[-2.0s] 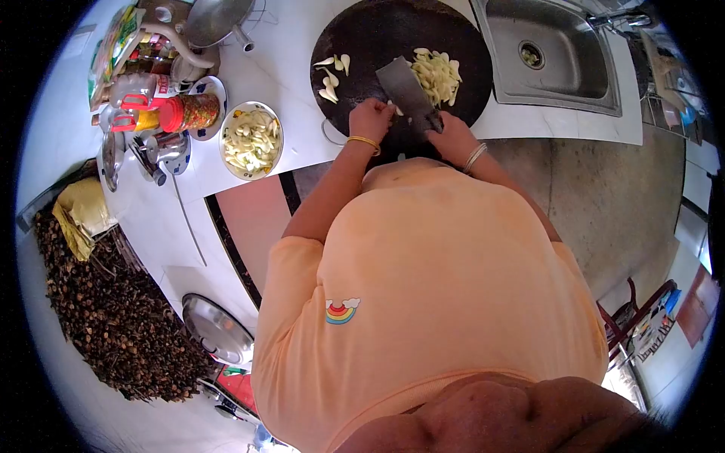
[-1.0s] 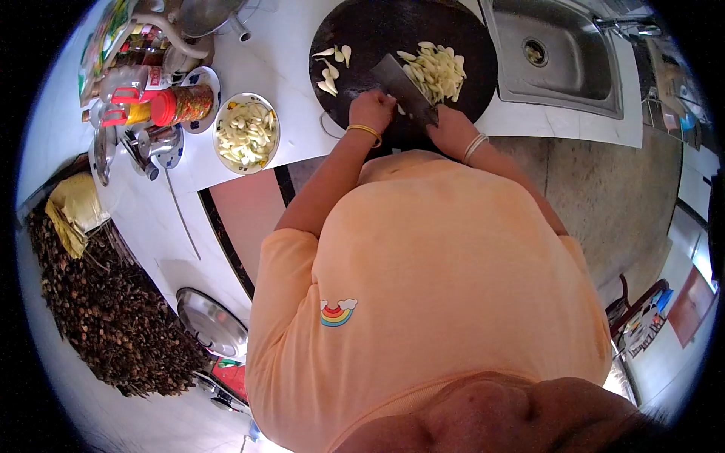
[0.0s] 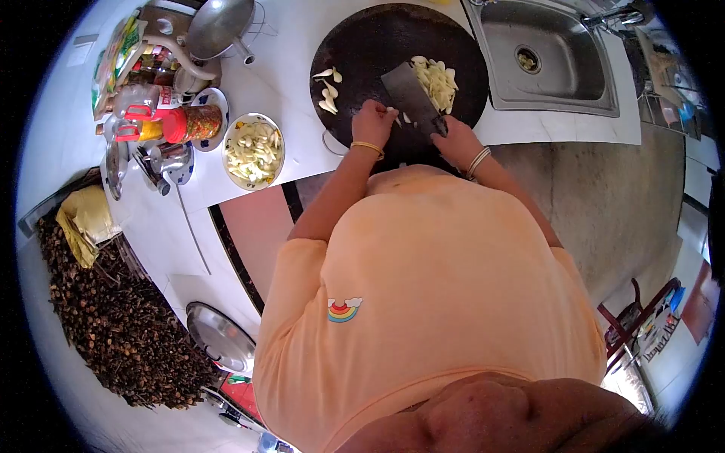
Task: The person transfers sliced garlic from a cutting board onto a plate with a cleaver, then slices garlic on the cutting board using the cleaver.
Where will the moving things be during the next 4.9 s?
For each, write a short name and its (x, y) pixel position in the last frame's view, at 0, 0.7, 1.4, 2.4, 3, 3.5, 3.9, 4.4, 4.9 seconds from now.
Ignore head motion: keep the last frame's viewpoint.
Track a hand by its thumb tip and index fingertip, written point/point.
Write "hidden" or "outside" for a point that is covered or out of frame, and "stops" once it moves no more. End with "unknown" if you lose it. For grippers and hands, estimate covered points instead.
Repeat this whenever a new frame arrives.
peeled garlic clove: (336, 76) (336, 76) (336, 76) (383, 102) (392, 115) (395, 116) (392, 115) hidden hidden
peeled garlic clove: (324, 74) (324, 74) (324, 74) (324, 74) (324, 74) (324, 74) (324, 74) (358, 90) (393, 110)
left hand: (397, 113)/(380, 110) (394, 113)/(386, 118) (392, 113)/(386, 120) (385, 105)/(372, 106) (396, 116)/(386, 123) (399, 118)/(389, 124) (398, 119)/(389, 123) (336, 68)/(327, 65) (394, 106)/(387, 108)

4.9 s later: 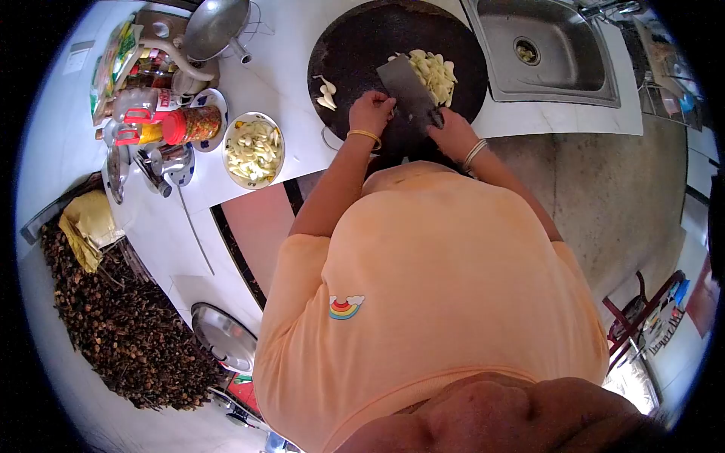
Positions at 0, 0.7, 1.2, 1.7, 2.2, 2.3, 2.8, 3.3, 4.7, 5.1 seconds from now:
steel cleaver: (407, 88) (402, 93) (406, 80) (396, 101) (401, 93) (403, 94) (395, 93) (406, 100) (398, 94) (400, 88)
peeled garlic clove: (331, 87) (331, 87) (331, 87) (358, 80) (387, 105) (387, 105) (386, 104) (387, 106) hidden hidden
peeled garlic clove: hidden hidden hidden hidden (331, 140) (331, 140) (331, 140) (331, 140) (327, 140) (382, 118)
left hand: (393, 101)/(385, 102) (390, 104)/(384, 109) (390, 100)/(380, 103) (364, 85)/(346, 84) (394, 111)/(381, 116) (392, 113)/(383, 117) (391, 111)/(383, 115) (392, 112)/(385, 118) (333, 142)/(326, 132) (384, 113)/(373, 113)

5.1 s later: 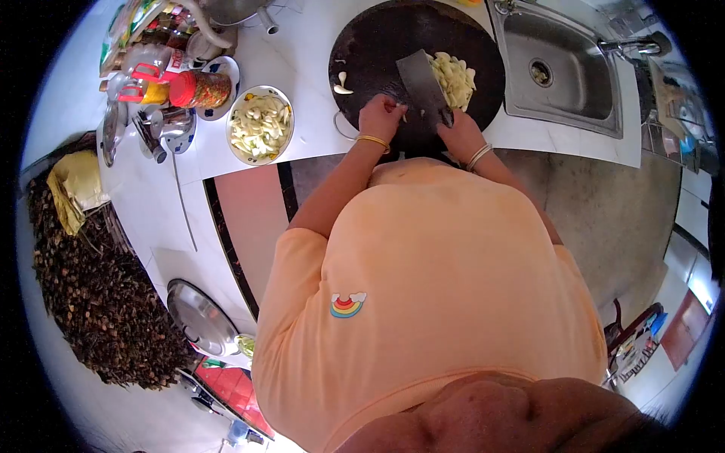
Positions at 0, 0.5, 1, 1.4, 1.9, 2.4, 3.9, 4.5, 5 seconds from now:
steel cleaver: (423, 85) (410, 90) (417, 93) (413, 91) (422, 82) (419, 90) (400, 97) (406, 85) (403, 87)
peeled garlic clove: (342, 91) (342, 91) (342, 91) (342, 91) (342, 91) (360, 98) (381, 108) hidden hidden
peeled garlic clove: (342, 77) (342, 77) (342, 77) (342, 77) (342, 77) (342, 77) (342, 77) (342, 77) (374, 99)
left hand: (401, 107)/(390, 105) (402, 107)/(393, 112) (401, 105)/(394, 111) (401, 107)/(393, 111) (398, 103)/(388, 106) (364, 104)/(353, 101) (386, 110)/(379, 117) (386, 109)/(376, 110) (376, 97)/(369, 97)
right hand: (439, 126)/(448, 120) (429, 129)/(436, 123) (435, 130)/(444, 132) (430, 126)/(437, 127) (421, 122)/(430, 120) (416, 129)/(430, 127) (408, 138)/(417, 137) (402, 126)/(413, 122) (405, 128)/(418, 125)

